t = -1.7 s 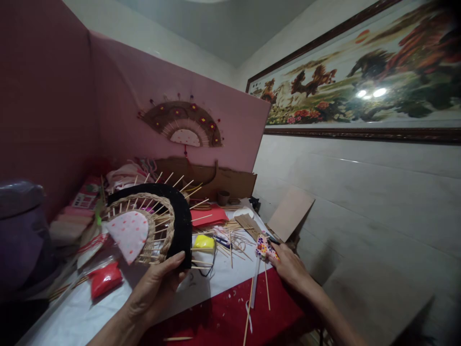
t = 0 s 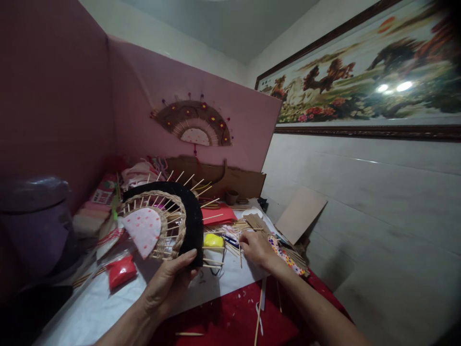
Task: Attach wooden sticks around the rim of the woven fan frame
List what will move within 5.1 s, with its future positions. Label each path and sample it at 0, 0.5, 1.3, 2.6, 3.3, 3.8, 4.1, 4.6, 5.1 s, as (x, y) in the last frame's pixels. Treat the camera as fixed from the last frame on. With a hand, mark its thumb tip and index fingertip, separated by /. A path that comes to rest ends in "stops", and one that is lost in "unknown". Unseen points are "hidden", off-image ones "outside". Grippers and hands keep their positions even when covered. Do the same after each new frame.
thin wooden stick: hidden (247, 233) (227, 234) (230, 231) (231, 231) (239, 238) (240, 242) (240, 244) (241, 237)
right hand: (243, 243)/(240, 245) (243, 230)/(243, 228) (221, 236)/(217, 240) (225, 229)/(220, 240) (228, 226)/(223, 239) (234, 236)/(228, 246) (236, 239)/(229, 248) (239, 240)/(230, 249) (238, 233)/(230, 241)

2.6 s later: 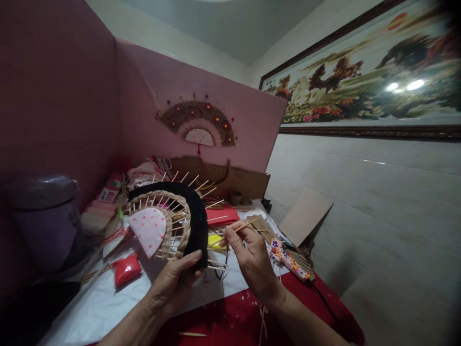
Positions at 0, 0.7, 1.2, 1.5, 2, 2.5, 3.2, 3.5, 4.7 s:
thin wooden stick: (235, 232) (236, 232) (244, 239) (245, 243) (245, 245) (245, 238) (255, 243) (244, 282) (212, 330)
right hand: (230, 229)/(225, 240) (233, 226)/(227, 240) (239, 237)/(233, 247) (241, 240)/(233, 249) (244, 241)/(235, 250) (243, 234)/(235, 242) (255, 238)/(243, 245) (224, 268)/(226, 269) (209, 313)/(208, 316)

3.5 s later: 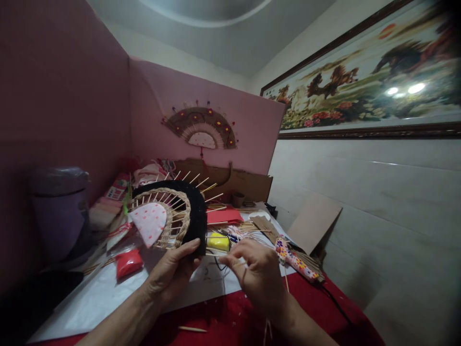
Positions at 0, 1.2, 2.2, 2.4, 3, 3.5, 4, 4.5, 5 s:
thin wooden stick: (243, 272) (212, 323) (242, 236) (242, 238) (242, 236) stops
right hand: (223, 257)/(226, 259) (208, 306)/(207, 309) (229, 229)/(226, 234) (230, 233)/(228, 236) (234, 231)/(231, 234) (242, 226)/(230, 230) (242, 227)/(229, 231) (244, 226)/(232, 229) (243, 226)/(234, 230)

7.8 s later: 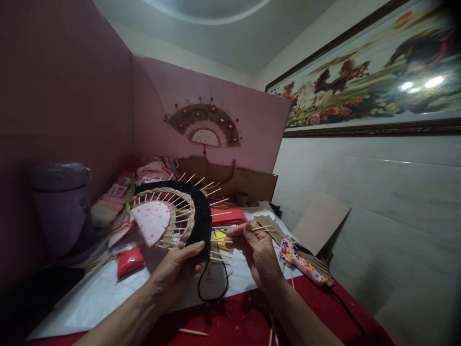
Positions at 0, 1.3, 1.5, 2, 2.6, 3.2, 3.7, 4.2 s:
right hand: (247, 224)/(236, 229) (246, 225)/(236, 230) (246, 225)/(236, 230) (251, 230)/(239, 233) (242, 235)/(232, 237) stops

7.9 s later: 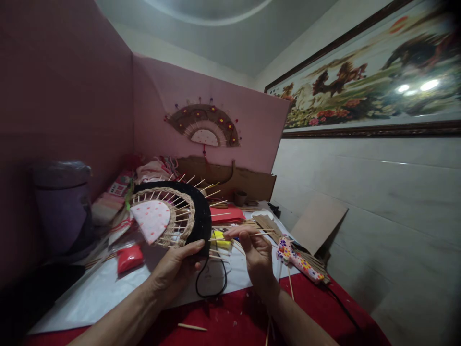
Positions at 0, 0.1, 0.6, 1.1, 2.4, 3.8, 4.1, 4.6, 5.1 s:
right hand: (241, 232)/(231, 235) (241, 232)/(231, 234) (241, 231)/(231, 234) (241, 232)/(231, 234) (254, 226)/(243, 230) (203, 219)/(201, 221) (200, 222)/(201, 225) (229, 165)/(235, 168) (263, 118)/(269, 119)

